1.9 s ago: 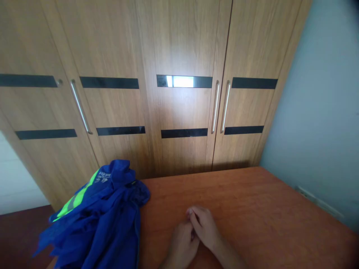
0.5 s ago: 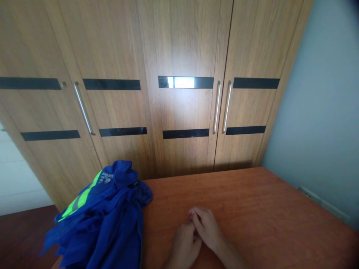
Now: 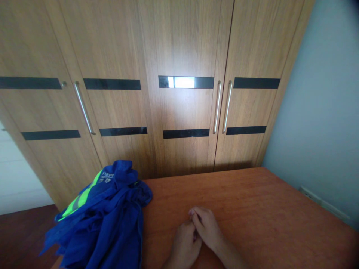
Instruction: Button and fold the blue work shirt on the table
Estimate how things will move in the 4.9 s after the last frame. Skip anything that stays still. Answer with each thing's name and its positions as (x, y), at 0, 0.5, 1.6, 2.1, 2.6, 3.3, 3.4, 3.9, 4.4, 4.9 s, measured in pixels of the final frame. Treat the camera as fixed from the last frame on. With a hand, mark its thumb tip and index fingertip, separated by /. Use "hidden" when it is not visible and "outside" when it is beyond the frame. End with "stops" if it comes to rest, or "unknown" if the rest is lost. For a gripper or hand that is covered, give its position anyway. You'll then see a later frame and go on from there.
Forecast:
left hand: (198, 235)/(205, 231) (198, 235)/(205, 231) (198, 235)/(205, 232) (198, 234)/(205, 233) (197, 235)/(205, 230) (198, 235)/(205, 234) (198, 234)/(205, 232) (198, 235)/(205, 232) (197, 234)/(204, 233) (189, 217)/(196, 210)
right hand: (194, 212)/(189, 219) (194, 212)/(189, 219) (194, 212)/(189, 219) (193, 212)/(189, 219) (193, 211)/(189, 219) (193, 212)/(189, 219) (193, 211)/(189, 220) (194, 213)/(189, 219) (194, 213)/(189, 220) (198, 205)/(195, 215)

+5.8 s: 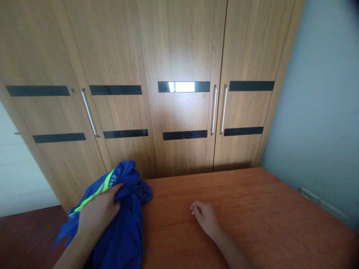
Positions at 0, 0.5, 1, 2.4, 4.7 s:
blue work shirt with reflective stripes: (115, 217) (120, 195) (188, 217) (186, 218) (189, 229)
left hand: (115, 197)/(120, 185) (98, 168)/(87, 157) (168, 203)/(163, 194) (167, 179)/(166, 181) (147, 214)/(150, 206)
right hand: (195, 205)/(191, 213) (194, 202)/(191, 210) (217, 183)/(209, 180) (216, 184)/(211, 186) (225, 195)/(223, 190)

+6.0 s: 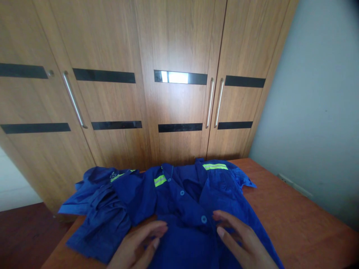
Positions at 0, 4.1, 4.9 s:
blue work shirt with reflective stripes: (194, 218) (196, 227) (196, 228)
right hand: (222, 226)/(215, 213) (227, 225)/(226, 231) (206, 252)/(199, 253)

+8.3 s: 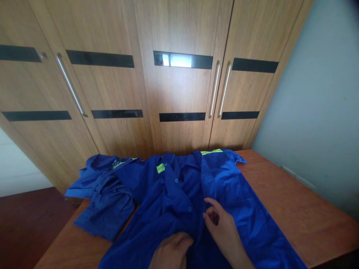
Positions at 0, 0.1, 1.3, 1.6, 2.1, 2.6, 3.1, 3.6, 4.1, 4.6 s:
left hand: (178, 258)/(197, 246) (180, 250)/(197, 241) (190, 195)/(193, 194) (190, 202)/(196, 201) (192, 204)/(199, 204) (193, 207)/(202, 206) (194, 204)/(200, 205) (195, 202)/(197, 204) (196, 202)/(198, 205) (194, 206)/(196, 212)
right hand: (206, 214)/(203, 201) (206, 213)/(204, 201) (212, 201)/(203, 194) (212, 211)/(201, 200) (207, 206)/(199, 201) (205, 206)/(199, 204) (201, 210)/(195, 203) (202, 206)/(198, 206) (201, 199)/(200, 205) (201, 198)/(204, 205)

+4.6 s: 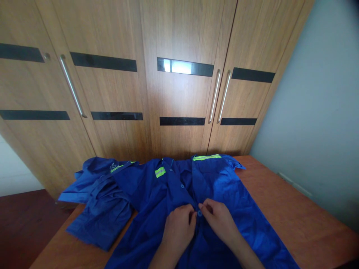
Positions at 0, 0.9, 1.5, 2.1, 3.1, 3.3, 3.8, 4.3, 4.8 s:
blue work shirt with reflective stripes: (199, 216) (197, 208) (195, 209) (195, 205) (194, 207) stops
left hand: (193, 213)/(195, 219) (184, 192)/(184, 194) (180, 192)/(180, 192) (184, 178)/(183, 179) (185, 186)/(189, 187) (186, 186)/(190, 187) (188, 186)/(190, 188) stops
right hand: (201, 204)/(203, 212) (207, 189)/(201, 183) (194, 192)/(197, 191) (204, 181)/(200, 174) (194, 190)/(191, 183) (192, 192)/(189, 184) (192, 189)/(189, 188) (194, 185)/(193, 188) (195, 185)/(192, 185)

